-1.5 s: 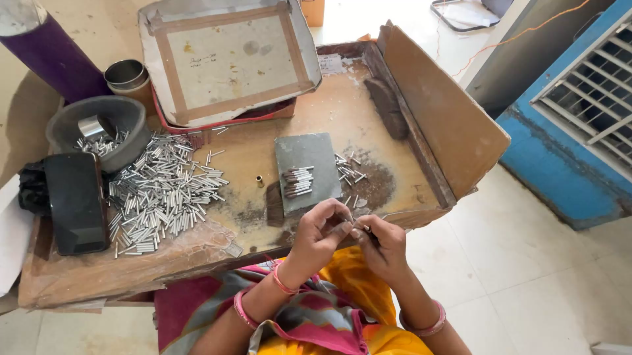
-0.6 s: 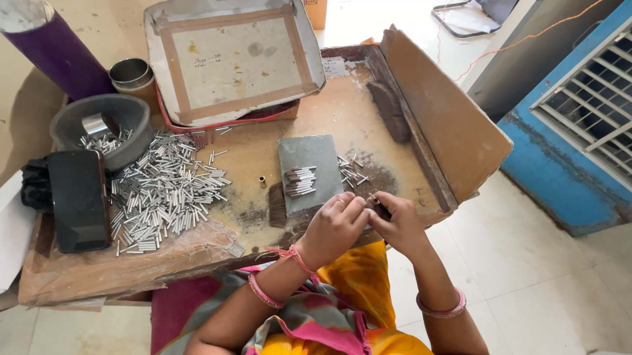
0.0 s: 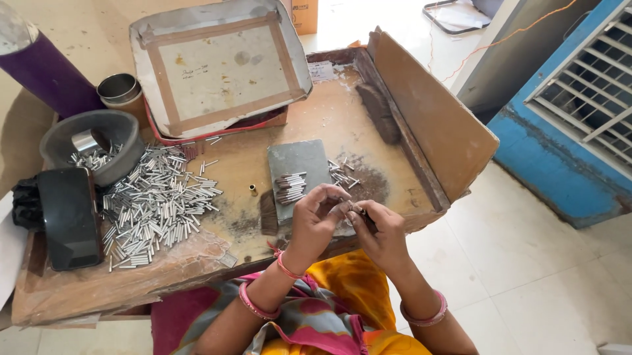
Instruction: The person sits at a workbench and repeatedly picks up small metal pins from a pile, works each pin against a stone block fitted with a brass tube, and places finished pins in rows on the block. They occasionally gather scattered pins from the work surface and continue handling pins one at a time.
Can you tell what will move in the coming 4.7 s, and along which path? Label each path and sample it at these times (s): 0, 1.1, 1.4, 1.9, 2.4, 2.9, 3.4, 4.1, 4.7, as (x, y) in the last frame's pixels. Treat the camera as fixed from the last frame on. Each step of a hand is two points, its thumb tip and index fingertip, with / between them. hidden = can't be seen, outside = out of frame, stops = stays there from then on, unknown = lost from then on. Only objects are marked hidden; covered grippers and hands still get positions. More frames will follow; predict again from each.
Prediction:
small dark brass hand tool: (365, 216) (367, 236) (373, 239) (365, 236) (364, 211) (364, 187) (361, 205) (353, 211) (352, 218)
small silver pin: (351, 205) (349, 223) (354, 228) (347, 231) (305, 198) hidden hidden hidden hidden
small silver pin: hidden hidden hidden hidden hidden (351, 185) (350, 197) (337, 202) (341, 207)
left hand: (347, 205)/(346, 198) (345, 223)/(341, 220) (346, 225)/(344, 222) (345, 234)/(342, 228) (302, 196)/(300, 184) (333, 198)/(343, 181) (341, 195)/(340, 192) (328, 198)/(328, 195) (340, 210)/(337, 208)
right hand: (352, 214)/(352, 208) (354, 232)/(350, 221) (359, 234)/(358, 233) (354, 233)/(352, 233) (348, 197)/(353, 193) (362, 192)/(357, 177) (351, 202)/(354, 196) (357, 213)/(348, 197) (354, 220)/(348, 194)

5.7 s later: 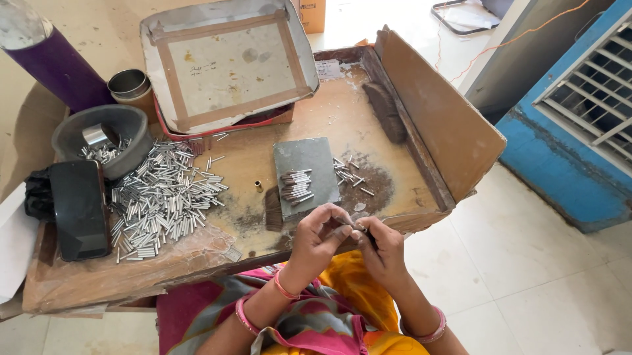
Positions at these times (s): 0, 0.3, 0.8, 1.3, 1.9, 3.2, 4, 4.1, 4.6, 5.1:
small dark brass hand tool: (368, 235) (377, 192) (371, 209) (374, 203) (358, 224) (368, 180) (395, 194) (396, 180) hidden hidden
small silver pin: (352, 226) (312, 202) (303, 197) (303, 197) (303, 197) hidden hidden hidden hidden hidden
small silver pin: (367, 191) (367, 191) (364, 208) (361, 224) (346, 211) (318, 203) (301, 196) (301, 196) hidden hidden
small silver pin: hidden hidden hidden hidden hidden hidden (365, 204) (380, 216) (346, 197) (349, 212)
left hand: (349, 229)/(347, 223) (304, 209)/(310, 196) (354, 227)/(357, 217) (354, 221)/(354, 221) (345, 215)/(342, 211) (313, 207)/(314, 202) (361, 194)/(359, 198) (377, 217)/(374, 219) (338, 196)/(337, 194) (343, 208)/(338, 206)
right hand: (358, 232)/(357, 227) (375, 195)/(377, 186) (362, 214)/(365, 208) (375, 207)/(371, 191) (354, 223)/(354, 198) (366, 186)/(366, 174) (385, 187)/(383, 180) (392, 184)/(389, 171) (363, 216)/(351, 193) (360, 223)/(354, 208)

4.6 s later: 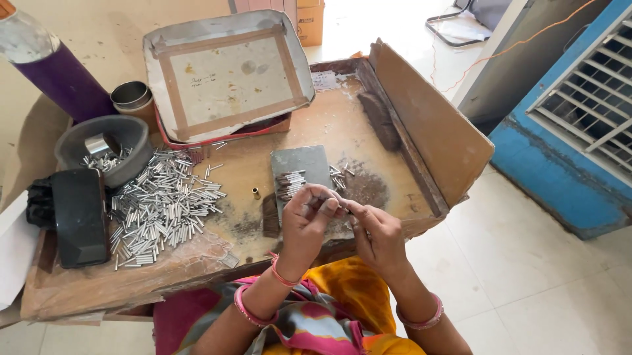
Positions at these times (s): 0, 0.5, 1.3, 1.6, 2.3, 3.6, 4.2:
small dark brass hand tool: hidden hidden (370, 238) (360, 205) (381, 207) (339, 237) (349, 237)
small silver pin: (341, 202) (345, 216) (351, 232) (314, 202) (299, 198) hidden hidden
small silver pin: hidden hidden (349, 209) (349, 209) (363, 227) (331, 225) (337, 226)
left hand: (334, 201)/(332, 199) (338, 213)/(334, 211) (346, 230)/(345, 225) (312, 205)/(309, 201) (361, 234)/(358, 232) (328, 230)/(324, 227) (330, 226)/(332, 225)
right hand: (358, 221)/(346, 198) (355, 227)/(349, 212) (354, 234)/(358, 232) (359, 208)/(359, 198) (372, 211)/(372, 199) (347, 242)/(335, 212) (351, 238)/(343, 212)

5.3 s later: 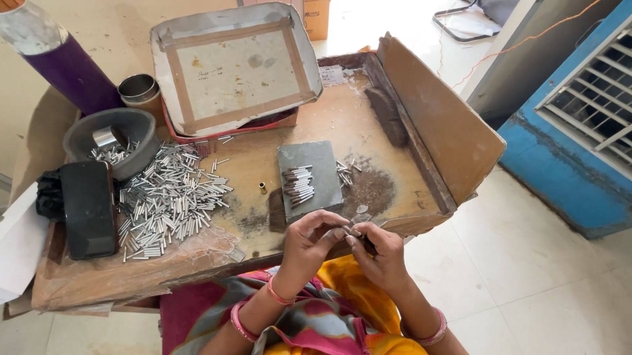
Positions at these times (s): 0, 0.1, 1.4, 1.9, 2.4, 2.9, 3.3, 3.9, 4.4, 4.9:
left hand: (342, 234)/(345, 229) (340, 231)/(341, 227) (339, 229)/(335, 230) (342, 229)/(340, 229) (339, 227)/(337, 228) (344, 237)/(341, 234) (345, 248)/(343, 242) (340, 237)/(338, 230) stops
right hand: (351, 238)/(354, 231) (352, 238)/(354, 232) (350, 243)/(349, 236) (350, 244)/(350, 237) (350, 243)/(351, 237) (352, 235)/(351, 224) (349, 244)/(349, 226) (349, 247)/(350, 242) (346, 251)/(351, 250) (349, 248)/(349, 244)

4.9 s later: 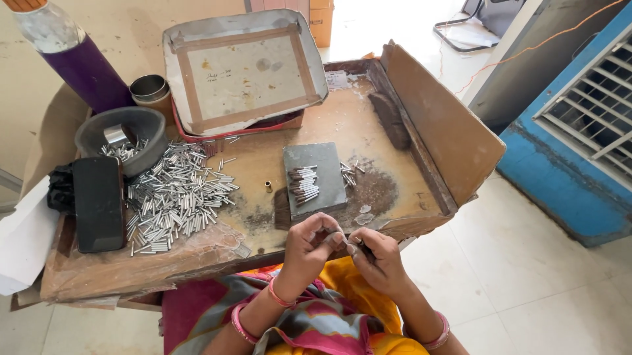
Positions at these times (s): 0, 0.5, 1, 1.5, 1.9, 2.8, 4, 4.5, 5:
small dark brass hand tool: (362, 248) (364, 172) (381, 205) (367, 215) (370, 223) (377, 239) (374, 196) (375, 203) hidden
small silver pin: (345, 240) (315, 203) (310, 203) hidden hidden hidden hidden hidden hidden
small silver pin: hidden hidden (370, 204) (356, 204) (353, 215) (360, 228) hidden hidden hidden
small silver pin: hidden hidden hidden hidden hidden hidden (358, 191) (359, 202) (351, 207)
left hand: (341, 235)/(338, 234) (312, 208)/(313, 199) (361, 224)/(365, 215) (349, 199)/(350, 197) (353, 217)/(351, 213) (351, 223)/(350, 221) (353, 186)/(352, 186) (352, 197)/(352, 197) (344, 204)/(345, 203)
right hand: (352, 247)/(353, 242) (367, 176)/(370, 168) (376, 210)/(382, 202) (368, 219)/(361, 198) (364, 227)/(362, 198) (362, 235)/(364, 233) (365, 197)/(369, 187) (382, 199)/(378, 189) (363, 217)/(361, 189)

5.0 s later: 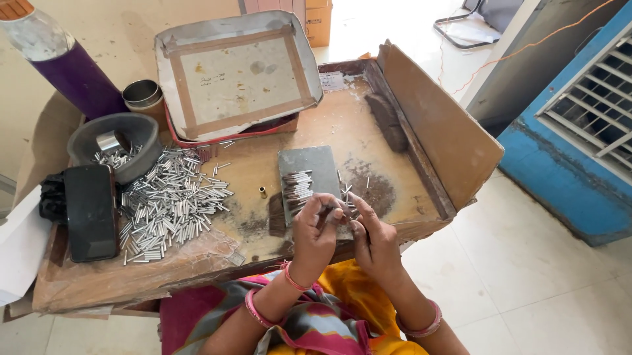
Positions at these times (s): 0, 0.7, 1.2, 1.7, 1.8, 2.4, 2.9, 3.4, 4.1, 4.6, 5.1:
small dark brass hand tool: hidden hidden hidden (367, 244) (366, 246) (361, 255) (365, 250) (367, 216) (380, 211) (398, 186) (352, 216)
small silver pin: (345, 210) (341, 223) (343, 227) (350, 236) (349, 236) (344, 238) (351, 240) (330, 222) (302, 204) (302, 204) hidden
small silver pin: hidden hidden hidden hidden hidden hidden hidden hidden (367, 208) (374, 221) (341, 205)
left hand: (338, 208)/(338, 206) (338, 221)/(337, 220) (337, 230)/(336, 226) (340, 234)/(340, 230) (341, 233)/(339, 231) (337, 230)/(338, 232) (345, 238)/(341, 236) (327, 226)/(325, 221) (357, 220)/(360, 213) (366, 217)/(365, 215) (334, 202)/(334, 200)
right hand: (357, 220)/(355, 192) (356, 236)/(348, 211) (352, 238)/(345, 210) (351, 241)/(356, 237) (350, 242)/(356, 237) (348, 255)/(349, 249) (353, 247)/(352, 241) (362, 219)/(361, 216) (371, 213)/(376, 204) (393, 189)/(387, 181) (358, 221)/(348, 203)

